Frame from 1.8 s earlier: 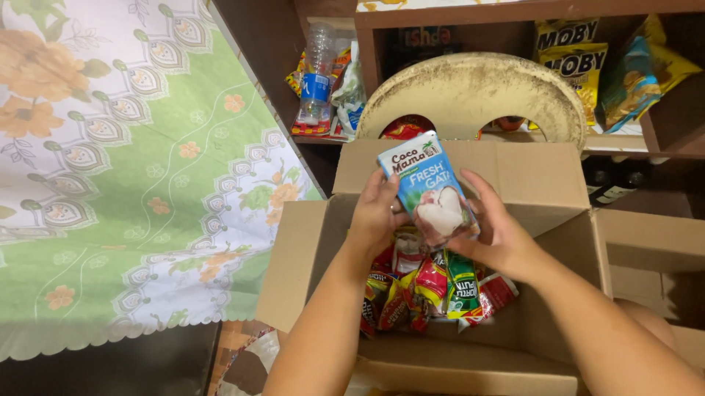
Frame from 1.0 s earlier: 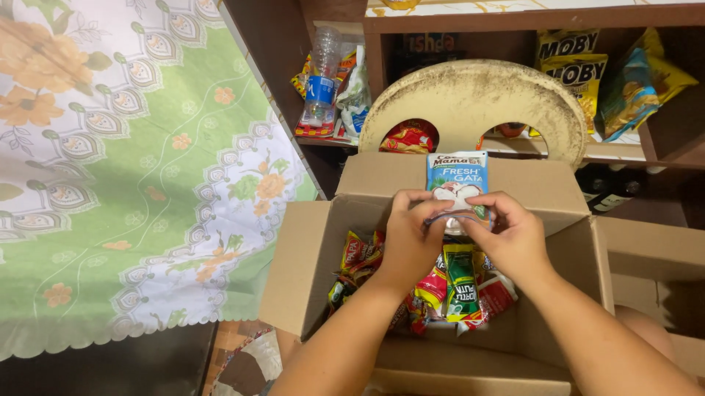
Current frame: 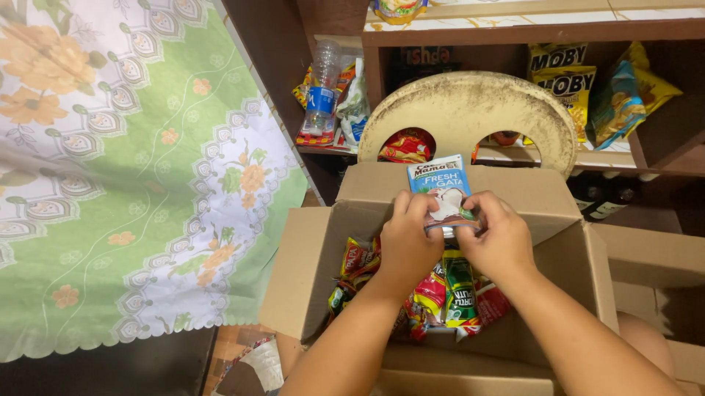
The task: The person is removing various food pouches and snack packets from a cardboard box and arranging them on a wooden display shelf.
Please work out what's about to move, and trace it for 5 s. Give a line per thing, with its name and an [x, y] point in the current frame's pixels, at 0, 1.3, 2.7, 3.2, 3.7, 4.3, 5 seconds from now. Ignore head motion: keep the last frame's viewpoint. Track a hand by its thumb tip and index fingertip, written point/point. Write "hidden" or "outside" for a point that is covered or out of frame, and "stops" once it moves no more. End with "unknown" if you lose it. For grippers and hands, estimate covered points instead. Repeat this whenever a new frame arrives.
blue Coco Mama Fresh Gata pouch: [442, 192] [450, 193] [459, 219] [457, 221] [455, 226] stops
left hand: [434, 224]/[433, 207] [424, 216]/[420, 203] [428, 211]/[431, 205] [427, 208]/[431, 198] [427, 208]/[430, 200] stops
right hand: [464, 225]/[470, 206] [477, 215]/[477, 203] [490, 206]/[493, 195] [495, 205]/[496, 197] [494, 205]/[494, 197] [501, 204]/[498, 202] [502, 204]/[502, 200]

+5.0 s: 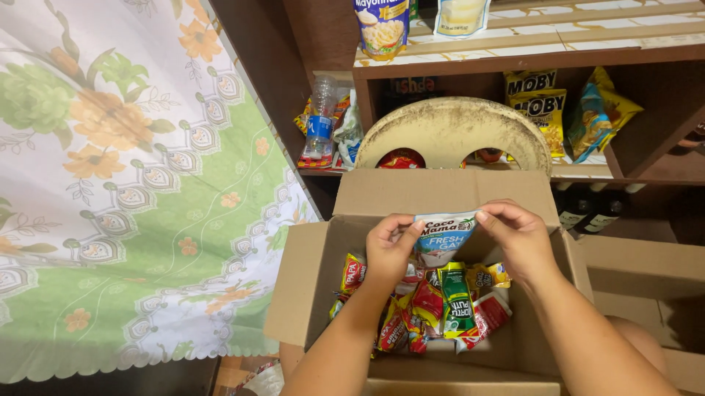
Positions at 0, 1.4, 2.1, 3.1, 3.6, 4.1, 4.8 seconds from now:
blue Coco Mama Fresh Gata pouch: [443, 239] [457, 212] [477, 71] outside outside outside outside
Best Foods mayonnaise pouch: [462, 17] [462, 17] [462, 17] [462, 17] [462, 17] [462, 17] outside
left hand: [419, 224]/[418, 220] [440, 241]/[438, 221] [460, 115]/[449, 94] [458, 49]/[432, 25] [453, 49]/[427, 22] [438, 47]/[416, 15] [437, 50]/[412, 17]
right hand: [483, 215]/[482, 212] [463, 235]/[458, 222] [494, 116]/[497, 87] [469, 52]/[481, 25] [467, 51]/[479, 22] [457, 52]/[470, 23] [486, 41]/[495, 11]

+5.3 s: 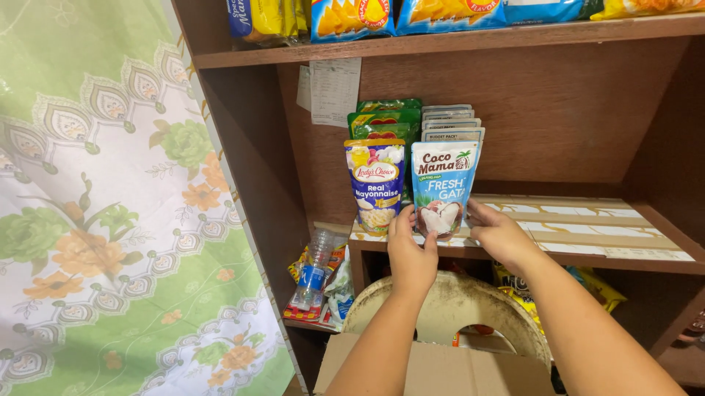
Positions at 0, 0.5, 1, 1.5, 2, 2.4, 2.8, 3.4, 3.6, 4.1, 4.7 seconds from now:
right hand: [473, 233]/[466, 198] [469, 237]/[459, 198] [471, 237]/[456, 206] [489, 174]/[472, 180] [479, 173]/[455, 178] [478, 173]/[459, 182] [460, 190]/[458, 176] [458, 188]/[457, 182] [456, 187]/[454, 181] [479, 169]/[467, 174] [473, 167]/[452, 176]

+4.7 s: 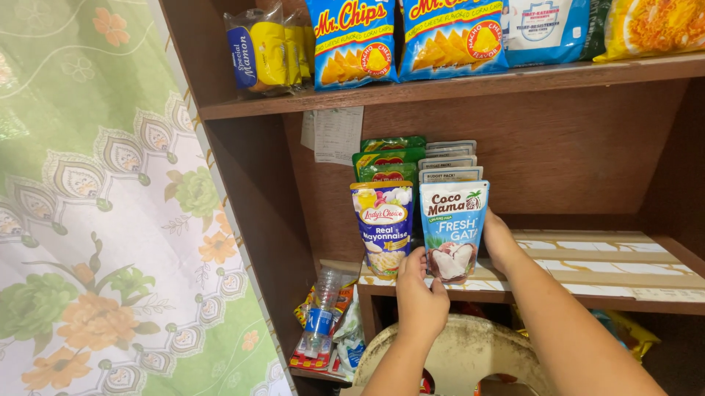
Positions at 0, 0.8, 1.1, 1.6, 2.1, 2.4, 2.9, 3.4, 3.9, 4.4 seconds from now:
left hand: [437, 279]/[425, 249] [438, 279]/[426, 249] [441, 278]/[424, 248] [446, 293]/[419, 256] outside/[421, 355] outside outside outside outside outside
right hand: [483, 201]/[461, 209] [475, 209]/[466, 213] [484, 201]/[468, 211] [496, 220]/[483, 227] [508, 314]/[490, 308] outside outside outside outside outside

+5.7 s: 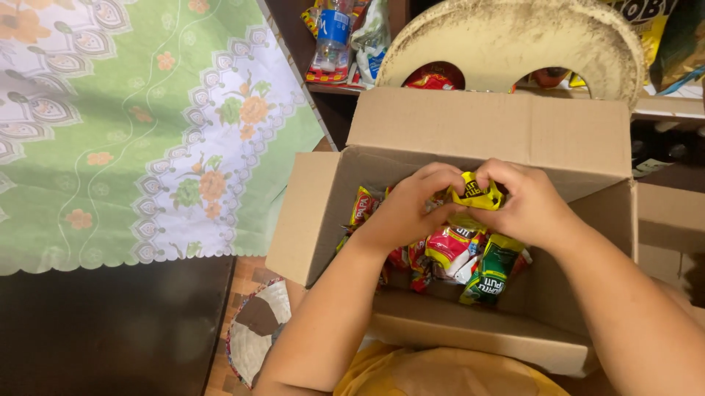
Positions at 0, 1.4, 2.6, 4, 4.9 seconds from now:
red Datu Puti pouch: [475, 196] [478, 205] [457, 193] [529, 161] [530, 163]
left hand: [458, 211]/[460, 188] [466, 215]/[462, 203] [438, 179]/[459, 176] [496, 141]/[503, 142] [488, 140]/[489, 135]
right hand: [466, 211]/[485, 188] [480, 198]/[480, 194] [475, 244]/[470, 242] [574, 132]/[577, 118] [570, 140]/[578, 124]

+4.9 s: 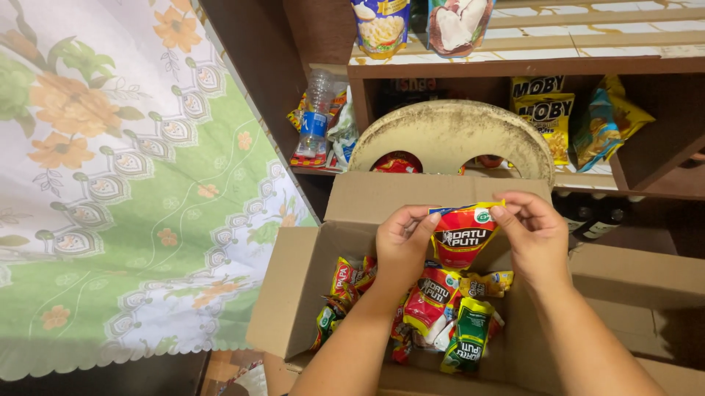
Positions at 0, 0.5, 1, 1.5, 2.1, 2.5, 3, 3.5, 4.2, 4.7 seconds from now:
red Datu Puti pouch: [463, 234] [447, 233] [460, 234] [476, 228] [501, 202] [603, 60] outside outside outside outside
left hand: [433, 216]/[434, 212] [425, 209]/[427, 205] [418, 211]/[419, 199] [441, 225]/[443, 219] [466, 195]/[464, 191] [564, 42]/[560, 45] outside outside outside outside
right hand: [495, 213]/[499, 201] [477, 226]/[477, 208] [479, 223]/[482, 222] [503, 212]/[505, 209] [544, 185]/[546, 183] [670, 29]/[666, 27] outside outside outside outside

